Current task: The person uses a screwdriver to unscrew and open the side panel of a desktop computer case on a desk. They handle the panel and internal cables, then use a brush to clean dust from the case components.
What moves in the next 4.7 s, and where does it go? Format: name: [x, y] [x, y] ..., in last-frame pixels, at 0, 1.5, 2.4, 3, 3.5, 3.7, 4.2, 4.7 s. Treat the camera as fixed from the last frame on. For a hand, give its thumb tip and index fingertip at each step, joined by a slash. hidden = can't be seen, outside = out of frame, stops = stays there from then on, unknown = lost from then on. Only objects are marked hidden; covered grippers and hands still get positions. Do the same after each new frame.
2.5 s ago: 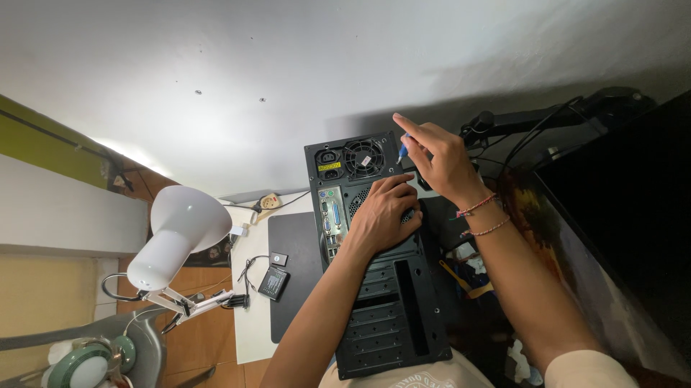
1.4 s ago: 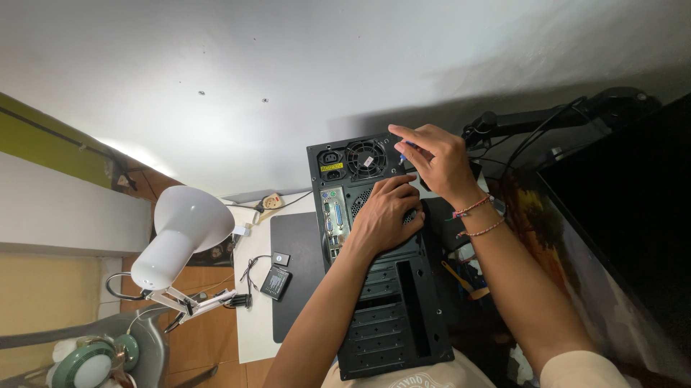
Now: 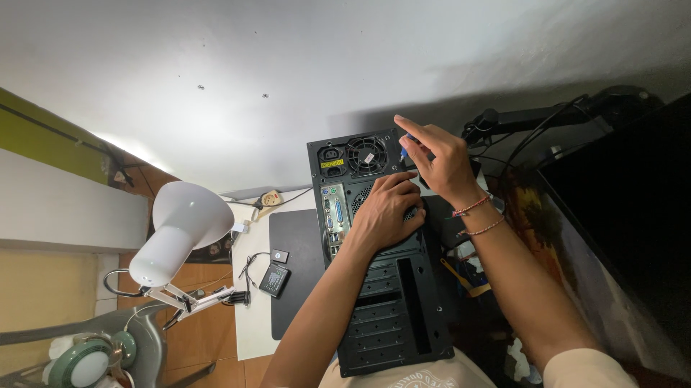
blue-handled screwdriver: [405, 150] [405, 147] [427, 143] [419, 177] hidden hidden hidden hidden
left hand: [423, 213]/[416, 209] [424, 213]/[417, 208] [424, 213]/[419, 208] [389, 196]/[387, 188] [327, 212]/[314, 170] [326, 214]/[312, 169] [329, 215]/[314, 167] [329, 211]/[316, 164]
right hand: [402, 141]/[397, 117] [398, 145]/[398, 133] [429, 137]/[433, 118] [419, 183]/[417, 164] [410, 191]/[398, 171] [412, 193]/[399, 173] [414, 195]/[398, 174] [415, 192]/[401, 169]

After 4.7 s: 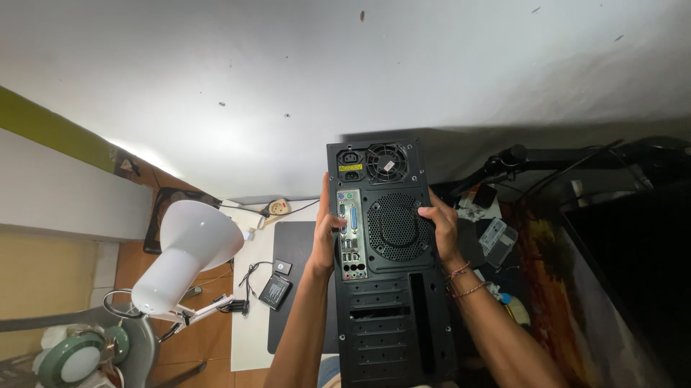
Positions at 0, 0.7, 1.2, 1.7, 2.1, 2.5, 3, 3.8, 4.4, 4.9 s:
black desktop computer case: [390, 262] [389, 258] [375, 242] stops
blue-handled screwdriver: hidden hidden [471, 266] [553, 291] [552, 277] [515, 245] [503, 231] [513, 225] [520, 228] [523, 222]
left hand: [338, 222]/[328, 173] [337, 211]/[324, 181] [446, 288]/[455, 265] [536, 280]/[544, 263] [525, 250]/[531, 241] [486, 229]/[480, 226] [490, 233]/[481, 233] [488, 240]/[478, 236] [485, 233]/[477, 230] [485, 227]/[478, 225]
right hand: [426, 209]/[414, 184] [432, 202]/[425, 186] [469, 254]/[451, 235] [578, 280]/[549, 276] [563, 285]/[557, 277] [519, 252]/[518, 244] [504, 234]/[504, 231] [510, 228]/[516, 224] [518, 233]/[524, 228] [523, 231]/[528, 225]

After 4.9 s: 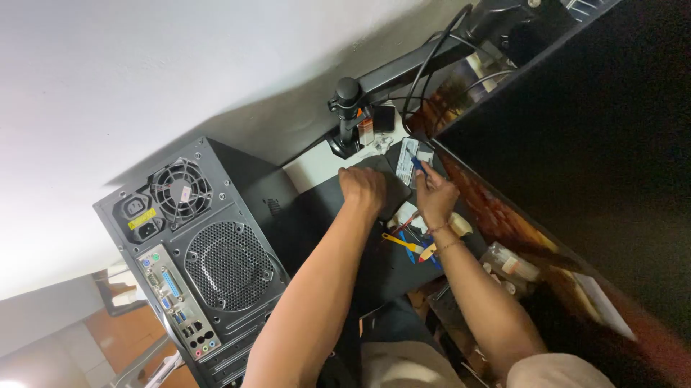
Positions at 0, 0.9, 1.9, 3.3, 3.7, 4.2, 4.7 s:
blue-handled screwdriver: [416, 162] [345, 245] [270, 274] [426, 228] [426, 226] [427, 223] [360, 186]
metal tweezers: hidden hidden hidden hidden hidden [419, 220] [319, 184]
left hand: [377, 188]/[372, 187] [311, 228]/[316, 217] [174, 295]/[173, 283] [354, 233]/[346, 227] [357, 230]/[350, 226] [363, 225]/[352, 218] [243, 218]/[229, 210]
right hand: [418, 171]/[423, 161] [358, 262]/[356, 238] [274, 266]/[272, 249] [416, 233]/[424, 230] [409, 238]/[420, 224] [420, 227]/[428, 224] [327, 183]/[330, 174]

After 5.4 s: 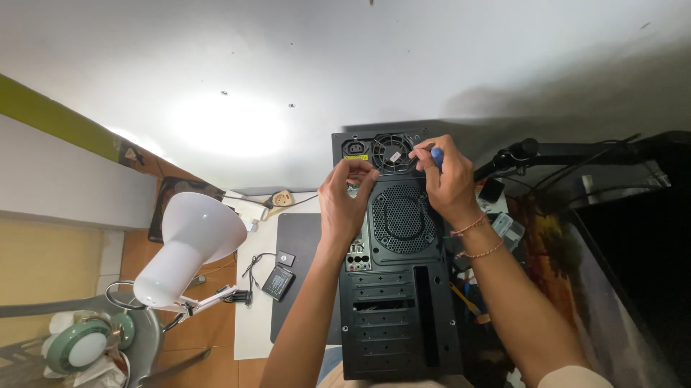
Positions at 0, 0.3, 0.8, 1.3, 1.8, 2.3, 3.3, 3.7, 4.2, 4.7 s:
blue-handled screwdriver: [436, 155] [429, 154] [448, 154] [452, 159] [448, 158] [445, 159] [442, 148] [452, 153] [440, 160] [441, 171]
metal tweezers: [419, 153] [410, 154] [414, 157] [419, 155] [413, 158] [420, 158] [406, 155] [412, 155] [414, 159] [406, 161]
left hand: [375, 173]/[367, 168] [376, 173]/[367, 168] [377, 173]/[368, 168] [380, 177]/[372, 172] [389, 185]/[381, 180] [409, 175]/[410, 157] [382, 152]/[363, 129] [373, 148]/[355, 134] [378, 148]/[363, 138] [381, 152]/[371, 145]
right hand: [422, 149]/[424, 150] [413, 148]/[416, 149] [428, 147]/[427, 150] [428, 153]/[428, 150] [428, 152]/[425, 153] [431, 154]/[428, 156] [421, 144]/[421, 140] [427, 152]/[427, 150] [432, 159]/[424, 148] [424, 166]/[417, 155]

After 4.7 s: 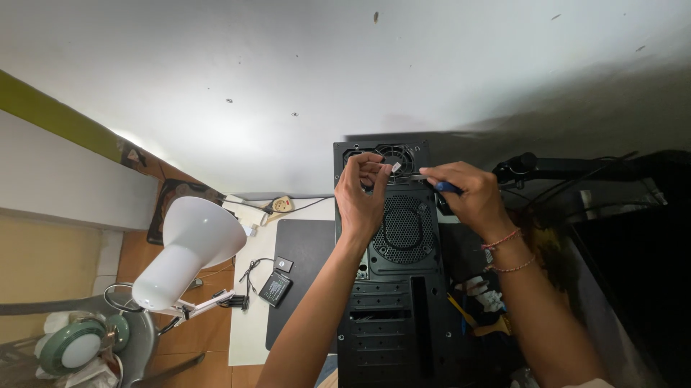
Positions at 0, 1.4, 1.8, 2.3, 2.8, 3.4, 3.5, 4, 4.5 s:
blue-handled screwdriver: [447, 186] [469, 223] [438, 234] [465, 187] [403, 162] [397, 136] [400, 139] [375, 153] [351, 149]
metal tweezers: [412, 176] [424, 209] [405, 223] stops
left hand: [388, 166]/[378, 158] [381, 161]/[371, 154] [368, 164]/[358, 156] [363, 167]/[354, 161] [358, 165]/[348, 163] [356, 165]/[352, 159] [355, 163]/[354, 160] [373, 158]/[367, 142] [343, 156]/[337, 147]
right hand: [430, 181]/[424, 170] [438, 213]/[439, 205] [412, 231]/[411, 221] [439, 178]/[436, 173] [394, 173]/[391, 161] [394, 151]/[388, 139] [394, 152]/[394, 137] [384, 165]/[386, 151] [384, 170]/[384, 164]

